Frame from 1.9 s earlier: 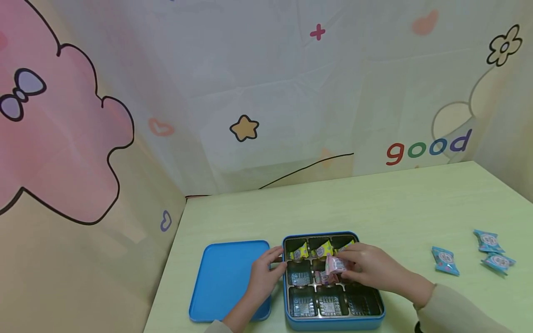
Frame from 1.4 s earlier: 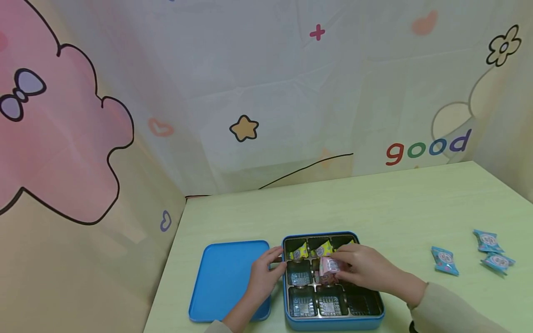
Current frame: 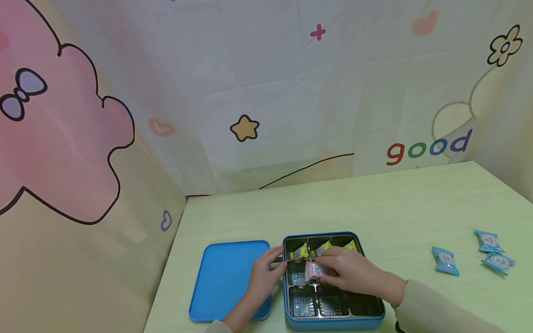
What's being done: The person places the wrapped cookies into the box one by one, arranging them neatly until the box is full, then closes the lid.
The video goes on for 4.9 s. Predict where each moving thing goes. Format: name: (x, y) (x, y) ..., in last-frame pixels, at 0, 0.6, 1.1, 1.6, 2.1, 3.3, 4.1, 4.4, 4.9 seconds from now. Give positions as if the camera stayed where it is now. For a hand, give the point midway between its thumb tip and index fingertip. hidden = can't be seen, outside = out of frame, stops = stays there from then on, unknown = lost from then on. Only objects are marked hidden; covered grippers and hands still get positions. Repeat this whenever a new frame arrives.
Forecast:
pink wrapped cookie: (315, 270) (309, 273) (305, 272) (301, 272) (299, 273) (297, 276) (299, 275) stops
right hand: (315, 264) (310, 266) (307, 266) (305, 266) (302, 264) (299, 268) (302, 265) (304, 265) (312, 255)

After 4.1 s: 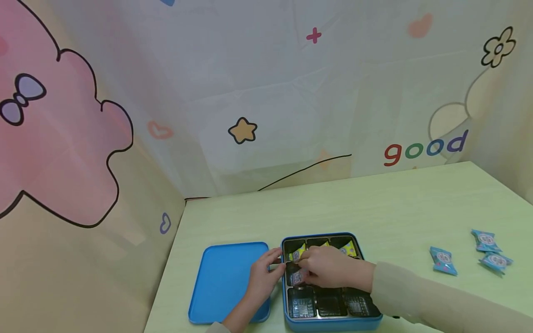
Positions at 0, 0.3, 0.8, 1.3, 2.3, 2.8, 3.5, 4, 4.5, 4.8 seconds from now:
right hand: (301, 266) (303, 266) (311, 256) (317, 253) (335, 244) (345, 240) (360, 237) (367, 237) (378, 236) (383, 235)

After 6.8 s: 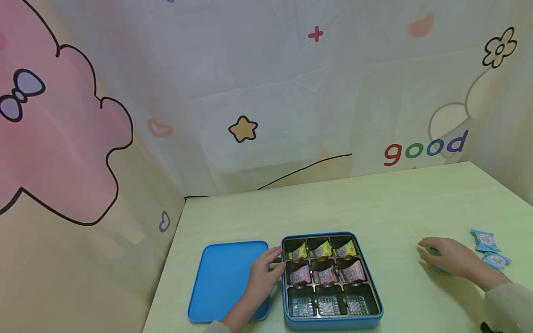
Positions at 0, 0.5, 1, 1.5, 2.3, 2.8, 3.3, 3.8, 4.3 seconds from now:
blue wrapped cookie: (436, 255) (438, 256) (438, 260) (439, 259) (436, 255) (433, 255) (428, 252) (424, 251) (420, 250)
right hand: (410, 245) (416, 251) (422, 255) (433, 256) (431, 252) (427, 252) (423, 251) (419, 249) (415, 248)

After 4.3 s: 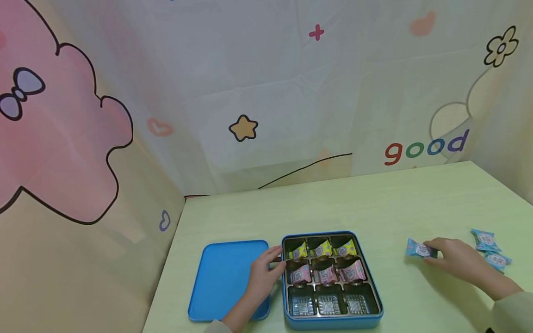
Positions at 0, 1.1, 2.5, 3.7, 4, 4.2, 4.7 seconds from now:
blue wrapped cookie: (421, 250) (406, 246) (393, 248) (381, 256) (378, 259) (376, 261) (373, 264)
right hand: (415, 248) (401, 245) (388, 248) (378, 253) unknown

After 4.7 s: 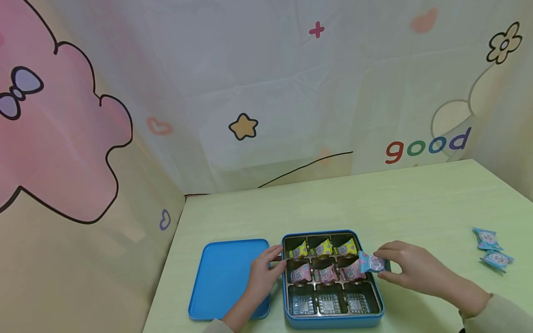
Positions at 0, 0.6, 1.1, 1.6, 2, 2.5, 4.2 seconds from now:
blue wrapped cookie: (373, 264) (370, 268) (368, 272) (365, 278) (363, 282) (362, 286) (362, 300)
right hand: (371, 258) (368, 262) (367, 266) (364, 271) (363, 275) (362, 279) (357, 289)

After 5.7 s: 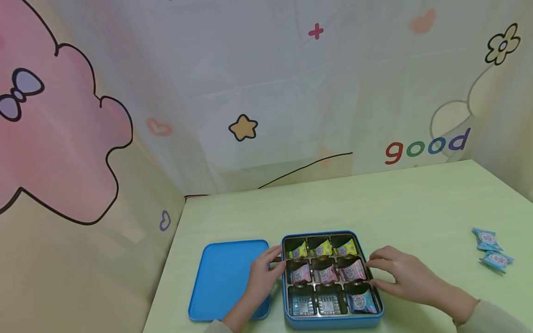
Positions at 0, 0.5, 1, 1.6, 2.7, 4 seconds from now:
right hand: (362, 267) (372, 252) (382, 247) (393, 241) (415, 235) (449, 229)

